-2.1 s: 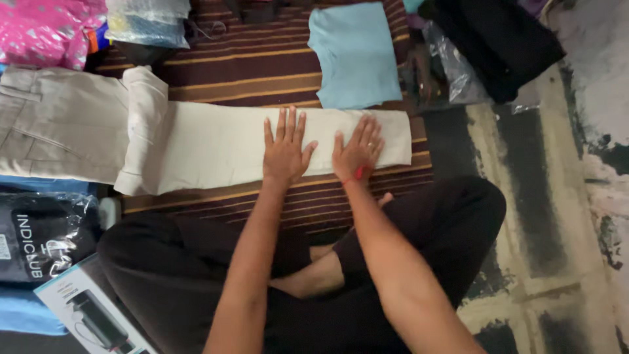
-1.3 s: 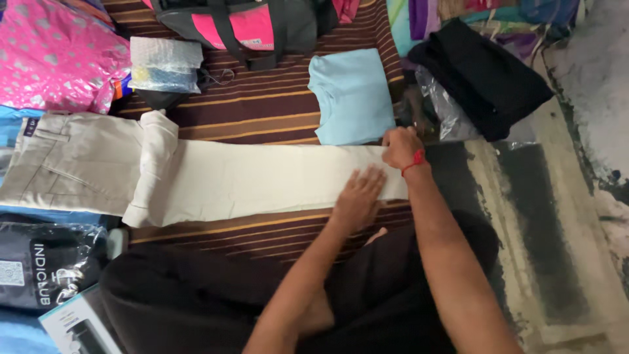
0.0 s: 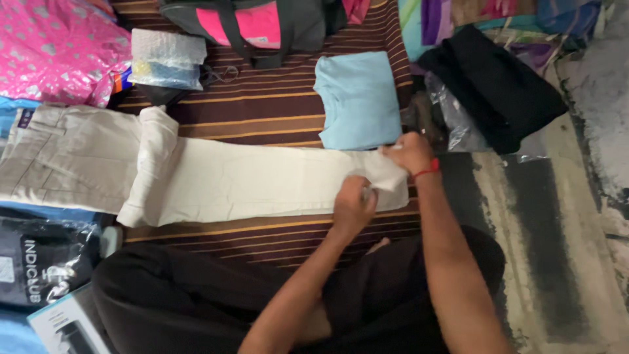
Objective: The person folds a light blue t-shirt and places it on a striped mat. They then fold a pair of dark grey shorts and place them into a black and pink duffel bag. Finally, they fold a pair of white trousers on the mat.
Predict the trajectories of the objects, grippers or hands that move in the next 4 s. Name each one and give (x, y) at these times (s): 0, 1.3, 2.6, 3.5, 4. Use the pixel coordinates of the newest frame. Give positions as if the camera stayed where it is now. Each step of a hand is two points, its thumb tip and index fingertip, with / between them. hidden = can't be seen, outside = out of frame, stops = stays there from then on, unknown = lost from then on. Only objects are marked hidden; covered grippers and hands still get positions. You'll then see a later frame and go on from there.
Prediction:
white trousers: (208, 178) (226, 167) (214, 181) (212, 176) (216, 174)
left hand: (373, 191)/(367, 184) (112, 162)/(97, 149) (241, 167)/(221, 147) (224, 151)/(215, 134) (221, 147)/(220, 141)
right hand: (378, 150)/(393, 154) (343, 164)/(356, 159) (255, 196)/(243, 167) (252, 179)/(248, 162) (250, 185)/(241, 159)

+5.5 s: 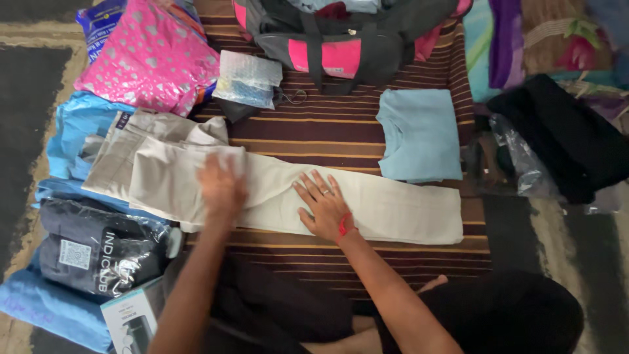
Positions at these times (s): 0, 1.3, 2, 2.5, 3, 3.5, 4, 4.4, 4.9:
white trousers: (263, 192) (249, 187) (259, 184) (253, 195) stops
left hand: (244, 175)/(228, 153) (262, 156)/(261, 150) (287, 184)/(288, 164) (274, 222)/(272, 154) (278, 218)/(273, 186) (276, 240)/(248, 179) (289, 204)/(268, 180) (297, 217)/(269, 177) (303, 230)/(270, 186)
right hand: (299, 208)/(295, 182) (299, 212)/(296, 183) (298, 210)/(302, 174) (303, 210)/(304, 178) (278, 204)/(271, 176) (289, 217)/(293, 183) (292, 217)/(294, 184) (294, 220)/(298, 187) (310, 218)/(311, 186)

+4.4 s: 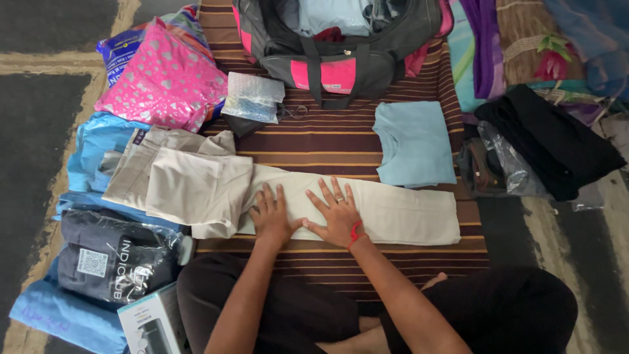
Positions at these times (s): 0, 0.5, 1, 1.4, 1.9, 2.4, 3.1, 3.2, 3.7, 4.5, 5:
white trousers: (273, 202) (273, 202) (273, 202) (273, 202) (267, 175) (264, 178) (264, 176) (263, 176) (263, 183) (264, 192) (264, 192)
left hand: (306, 221)/(278, 183) (312, 233)/(279, 192) (308, 228)/(279, 207) (316, 182)/(306, 163) (260, 163)/(264, 148) (266, 163)/(268, 159) (266, 153)/(268, 148) (271, 152)/(271, 147) (276, 160)/(278, 155) (296, 190)/(291, 170) (350, 207)/(337, 176)
right hand: (304, 223)/(307, 191) (318, 221)/(319, 190) (330, 213)/(335, 182) (320, 200)/(319, 171) (280, 204)/(278, 174) (274, 215)/(267, 183) (273, 215)/(266, 185) (272, 214)/(267, 185) (274, 205)/(287, 169) (289, 214)/(299, 180) (352, 207)/(375, 181)

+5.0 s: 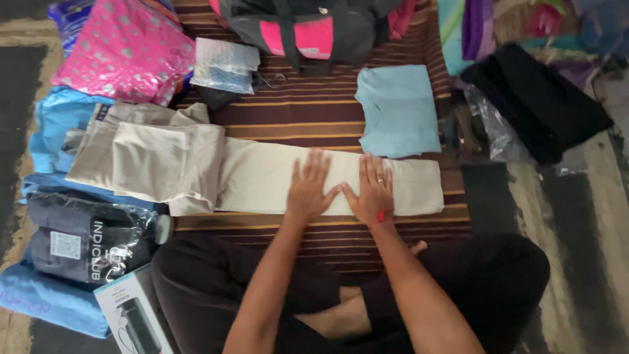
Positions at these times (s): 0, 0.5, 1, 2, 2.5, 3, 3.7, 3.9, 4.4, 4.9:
white trousers: (248, 175) (248, 175) (248, 175) (248, 175) (245, 169) (245, 171) (266, 169) (257, 169) (272, 161) (271, 158)
left hand: (341, 185)/(327, 154) (371, 186)/(360, 154) (390, 202)/(377, 165) (271, 167)/(262, 161) (160, 164)/(149, 180) (271, 157)/(260, 143) (352, 166)/(335, 154) (360, 159)/(355, 158) (298, 137)/(295, 116) (250, 135)/(230, 125)
right hand: (343, 185)/(366, 158) (388, 167)/(421, 152) (412, 210)/(417, 153) (304, 183)/(305, 152) (271, 188)/(265, 161) (352, 147)/(337, 158) (362, 164)/(364, 154) (387, 145)/(380, 146) (435, 159)/(456, 143) (442, 158)/(453, 154)

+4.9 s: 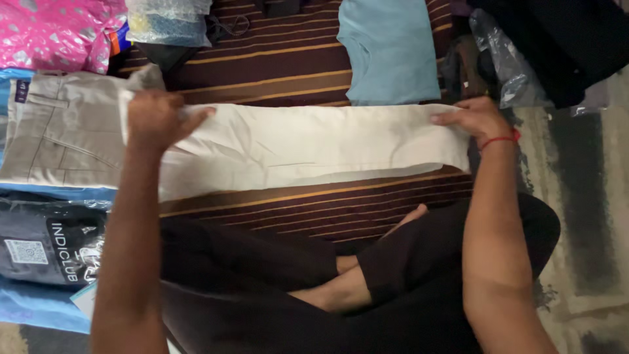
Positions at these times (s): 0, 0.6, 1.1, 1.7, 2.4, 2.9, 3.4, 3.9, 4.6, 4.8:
white trousers: (234, 146) (225, 156) (224, 161) (220, 165) (220, 165) (220, 165) (224, 152) (223, 163) stops
left hand: (207, 116)/(179, 106) (257, 194)/(259, 172) (268, 187)/(265, 179) (317, 175)/(296, 130) (290, 197)/(255, 130) (297, 202)/(270, 133) (319, 192)/(305, 144) (317, 192)/(308, 157) (289, 192)/(296, 177) (287, 191)/(295, 179)
right hand: (437, 123)/(449, 117) (433, 111)/(438, 115) (426, 121)/(444, 121) (339, 167)/(342, 138) (303, 179)/(294, 140) (362, 184)/(354, 167) (415, 116)/(429, 124) (427, 125)/(428, 131) (418, 134)/(415, 131) (428, 131)/(424, 128)

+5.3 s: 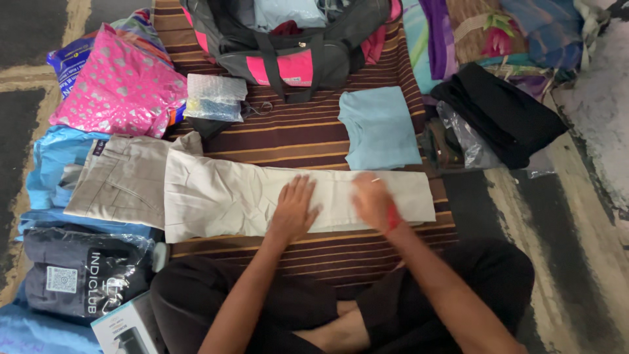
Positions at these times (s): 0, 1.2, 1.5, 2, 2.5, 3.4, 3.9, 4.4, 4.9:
white trousers: (250, 200) (250, 200) (250, 200) (250, 200) (249, 207) (257, 204) (264, 206) (318, 194) (324, 192)
right hand: (354, 196)/(354, 183) (309, 213)/(316, 177) (311, 222)/(311, 190) (363, 206)/(360, 197) (430, 182)/(432, 180) (422, 183)/(424, 181) (433, 162)/(426, 163) (558, 148)/(546, 143) (553, 160)/(544, 158)

